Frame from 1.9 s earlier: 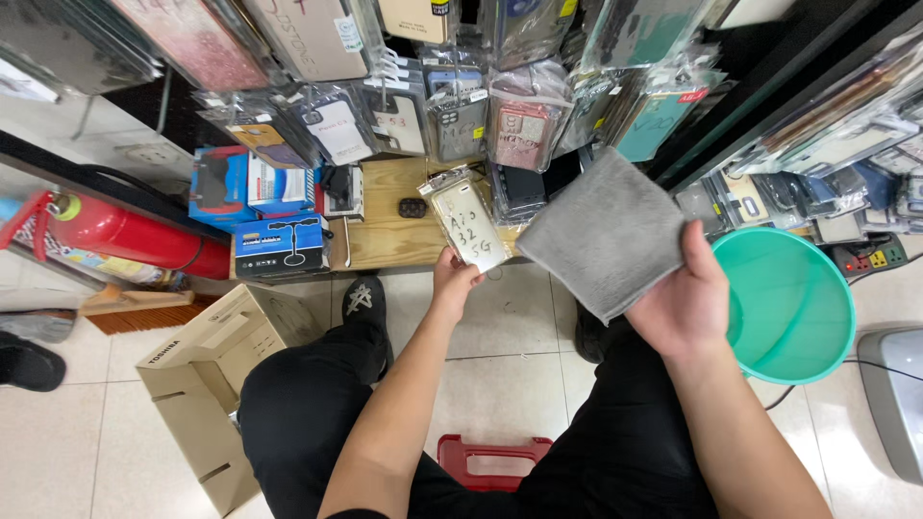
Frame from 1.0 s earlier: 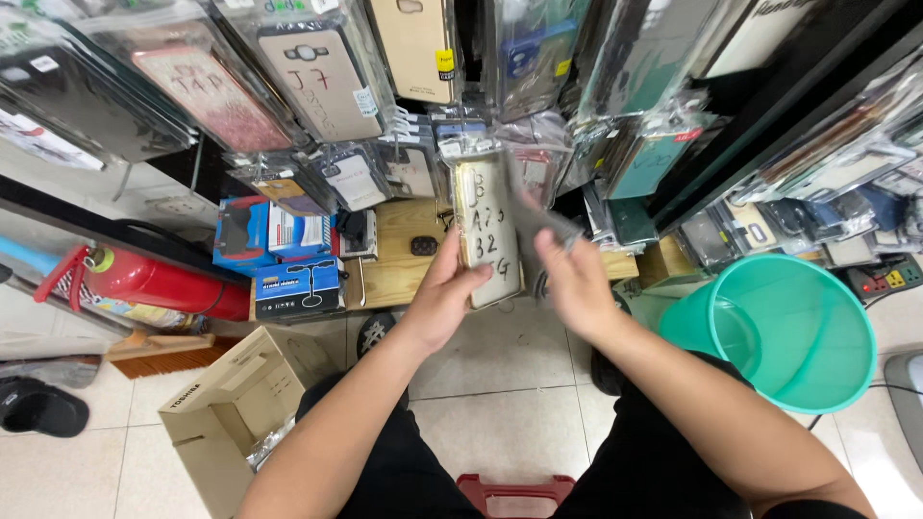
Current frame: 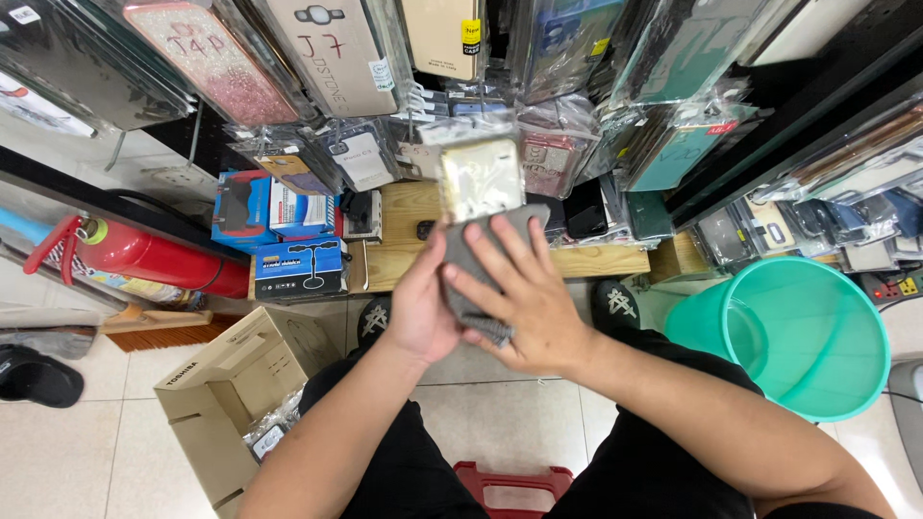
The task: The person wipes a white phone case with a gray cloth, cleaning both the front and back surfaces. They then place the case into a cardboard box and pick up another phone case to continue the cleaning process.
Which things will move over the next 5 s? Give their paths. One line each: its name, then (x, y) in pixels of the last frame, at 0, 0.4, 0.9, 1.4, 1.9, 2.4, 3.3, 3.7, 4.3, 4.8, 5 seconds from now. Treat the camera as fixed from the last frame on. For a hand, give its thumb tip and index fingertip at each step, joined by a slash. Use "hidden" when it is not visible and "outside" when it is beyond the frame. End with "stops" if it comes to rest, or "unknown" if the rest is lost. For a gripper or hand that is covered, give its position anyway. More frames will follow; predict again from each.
white phone case in clear plastic wrap: (483, 216) (417, 197) (522, 285) (495, 212) (491, 201) (410, 198) (471, 216) (435, 187) (519, 250) (524, 304) (485, 291)
gray cloth: (490, 271) (497, 324) (513, 217) (495, 237) (492, 221) (491, 320) (477, 282) (456, 303) (586, 245) (537, 273) (519, 311)
left hand: (436, 223)/(474, 212) (386, 214)/(387, 177) (510, 276)/(527, 234) (457, 229)/(486, 208) (458, 209)/(483, 195) (382, 219)/(383, 182) (421, 225)/(456, 194) (404, 199)/(407, 166) (511, 256)/(519, 218) (516, 280)/(539, 234) (475, 262)/(493, 222)
right hand: (461, 342)/(442, 272) (489, 309)/(449, 288) (509, 288)/(496, 202) (480, 305)/(465, 237) (477, 287)/(461, 226) (508, 322)/(456, 289) (458, 361)/(432, 293) (452, 375)/(424, 325) (598, 314)/(556, 211) (552, 354)/(507, 259) (542, 387)/(485, 297)

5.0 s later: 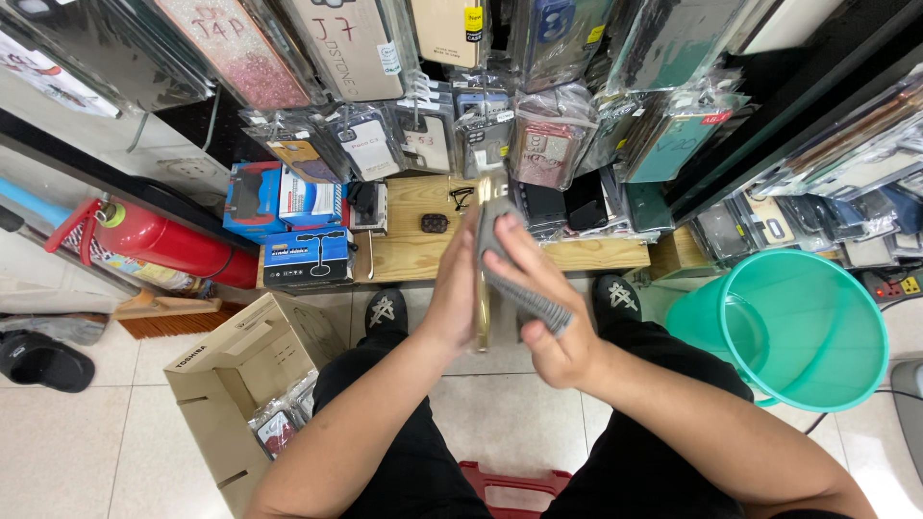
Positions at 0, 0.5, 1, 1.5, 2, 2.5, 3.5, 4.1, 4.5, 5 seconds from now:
white phone case in clear plastic wrap: (483, 259) (409, 224) (454, 262) (488, 293) (420, 229) (420, 244) (441, 236) (395, 229) (503, 302) (427, 244)
gray cloth: (512, 267) (463, 341) (510, 282) (502, 257) (468, 346) (526, 293) (460, 292) (516, 285) (500, 221) (479, 278)
left hand: (473, 228)/(491, 197) (385, 194)/(377, 163) (428, 206)/(429, 177) (476, 221)/(462, 183) (403, 195)/(402, 172) (373, 202)/(436, 197) (384, 217)/(456, 180) (364, 205)/(383, 173) (473, 261)/(505, 231) (379, 213)/(426, 187)
right hand: (532, 333)/(482, 257) (479, 401)/(435, 340) (558, 314)/(487, 246) (539, 303)/(488, 233) (501, 385)/(436, 345) (581, 237)/(570, 260) (445, 381)/(418, 315) (539, 217)/(532, 245) (499, 268)/(485, 199) (477, 318)/(465, 262)

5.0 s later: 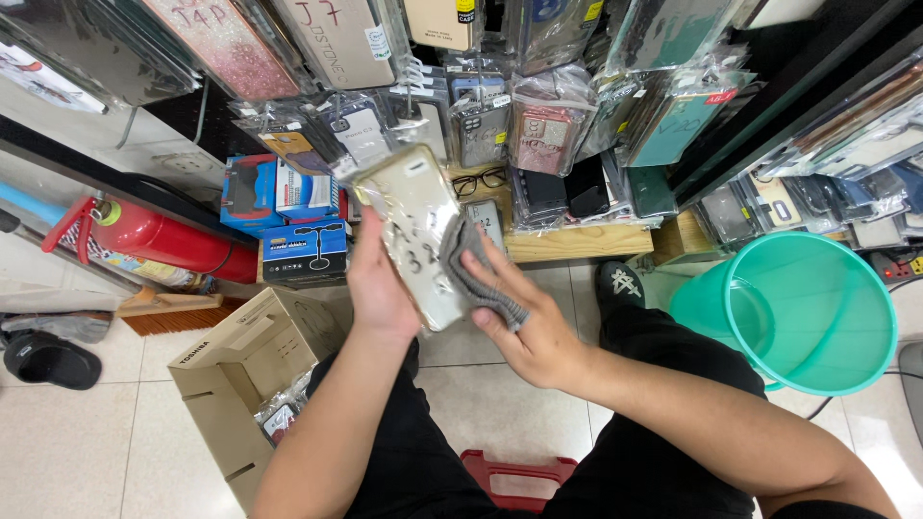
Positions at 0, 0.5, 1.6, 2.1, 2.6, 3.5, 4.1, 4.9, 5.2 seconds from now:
white phone case in clear plastic wrap: (423, 236) (409, 225) (374, 207) (463, 221) (482, 243) (461, 234) (415, 213) (468, 218) (514, 296)
gray cloth: (476, 271) (520, 259) (494, 273) (553, 225) (555, 224) (555, 230) (504, 284) (484, 266) (517, 221)
left hand: (372, 206)/(420, 178) (368, 201)/(385, 180) (302, 206)/(333, 166) (501, 269)/(490, 235) (521, 258)/(492, 246) (505, 271)/(489, 247) (467, 233)/(467, 234) (409, 207)/(493, 211) (513, 271)/(532, 227)
right hand: (475, 311)/(461, 255) (551, 231)/(528, 230) (491, 241)/(481, 244) (549, 194)/(548, 185) (563, 188)/(558, 183) (582, 193)/(556, 191) (504, 247)/(485, 246) (455, 332)/(439, 272) (516, 269)/(502, 199)

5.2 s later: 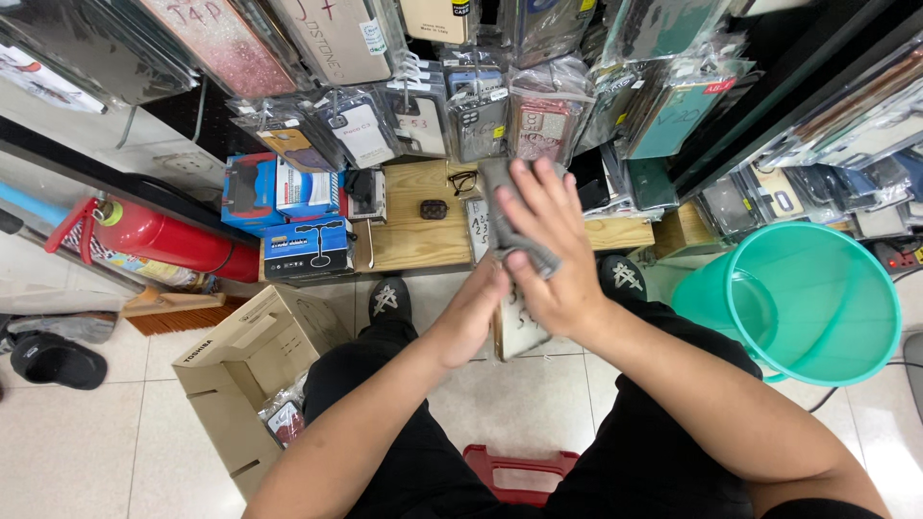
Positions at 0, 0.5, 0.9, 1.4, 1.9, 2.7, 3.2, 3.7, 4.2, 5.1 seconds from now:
white phone case in clear plastic wrap: (512, 288) (504, 299) (491, 296) (481, 293) (497, 317) (489, 316) (475, 292) (486, 309) (496, 315) (476, 295)
gray cloth: (513, 213) (504, 252) (504, 244) (522, 239) (494, 249) (501, 233) (537, 227) (482, 233) (487, 236) (547, 205)
left hand: (510, 264)/(529, 220) (502, 285)/(513, 245) (497, 286)/(513, 247) (483, 283)/(492, 226) (502, 295)/(518, 249) (491, 296)/(503, 241) (479, 272)/(477, 198) (488, 285)/(497, 235) (495, 281)/(503, 229) (482, 259)/(488, 203)
right hand: (513, 261)/(498, 191) (510, 311)/(474, 251) (519, 280)/(483, 239) (540, 256)/(502, 228) (485, 319)/(454, 263) (524, 273)/(488, 242) (552, 206)/(519, 200) (499, 280)/(468, 240) (499, 278)/(470, 244) (573, 211)/(538, 208)

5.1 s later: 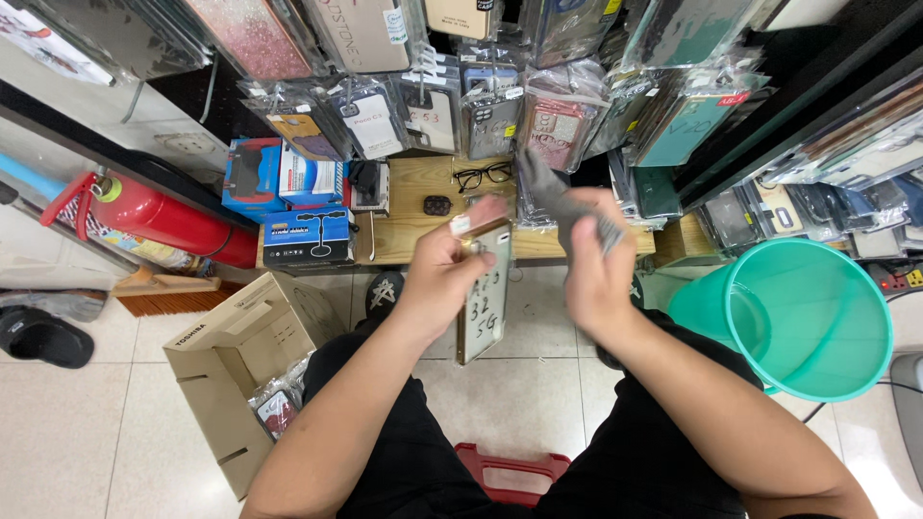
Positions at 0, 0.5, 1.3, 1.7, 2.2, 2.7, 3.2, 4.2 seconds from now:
white phone case in clear plastic wrap: (485, 291) (488, 309) (485, 297) (494, 286) (500, 306) (500, 310) (496, 296) (520, 307)
gray cloth: (562, 205) (517, 240) (545, 228) (544, 230) (509, 220) (506, 238) (550, 235) (545, 240)
left hand: (493, 256)/(502, 199) (498, 268)/(517, 213) (490, 260)/(485, 190) (491, 254)/(483, 183) (489, 267)/(501, 212) (494, 275)/(508, 218) (492, 267)/(490, 191) (525, 295)/(531, 218)
right hand: (590, 212)/(552, 208) (532, 259)/(502, 248) (566, 199)/(538, 216) (578, 215)/(563, 219) (516, 264)/(492, 223) (502, 288)/(475, 242) (561, 214)/(537, 217) (542, 190)/(522, 207)

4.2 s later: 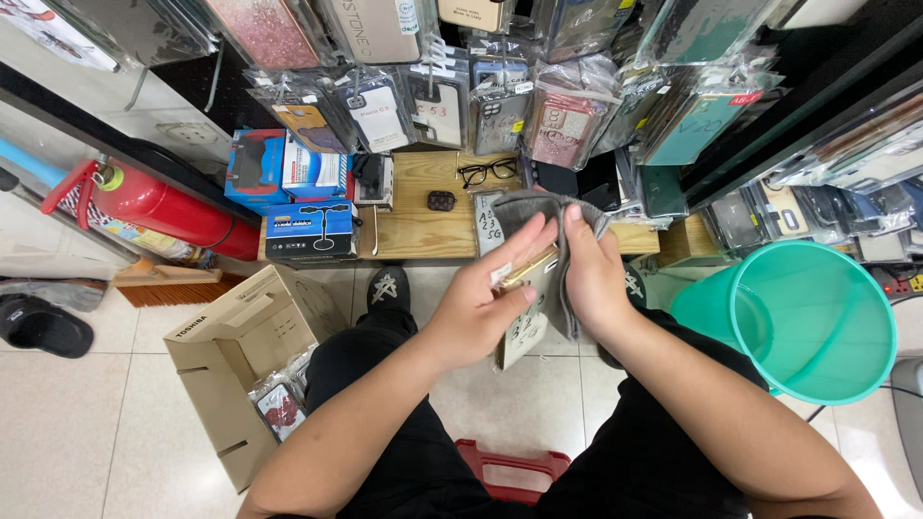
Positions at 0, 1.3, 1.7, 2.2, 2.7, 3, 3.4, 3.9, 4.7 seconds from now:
white phone case in clear plastic wrap: (528, 306) (456, 208) (506, 279) (537, 293) (406, 199) (463, 228) (523, 279) (492, 244) (519, 294)
gray cloth: (555, 238) (477, 288) (523, 237) (580, 208) (476, 276) (498, 247) (548, 204) (569, 215) (537, 216)
left hand: (534, 294)/(541, 216) (406, 188)/(471, 173) (477, 225)/(537, 204) (550, 263)/(548, 223) (366, 179)/(412, 152) (440, 209)/(468, 195) (522, 256)/(537, 224) (477, 220)/(478, 193) (515, 243)/(542, 214)
right hand: (554, 188)/(531, 204) (447, 360)/(427, 299) (481, 310)/(477, 235) (617, 170)/(602, 176) (465, 329)/(454, 266) (485, 290)/(481, 224) (539, 224)/(545, 158) (567, 196)/(546, 170) (522, 268)/(515, 192)

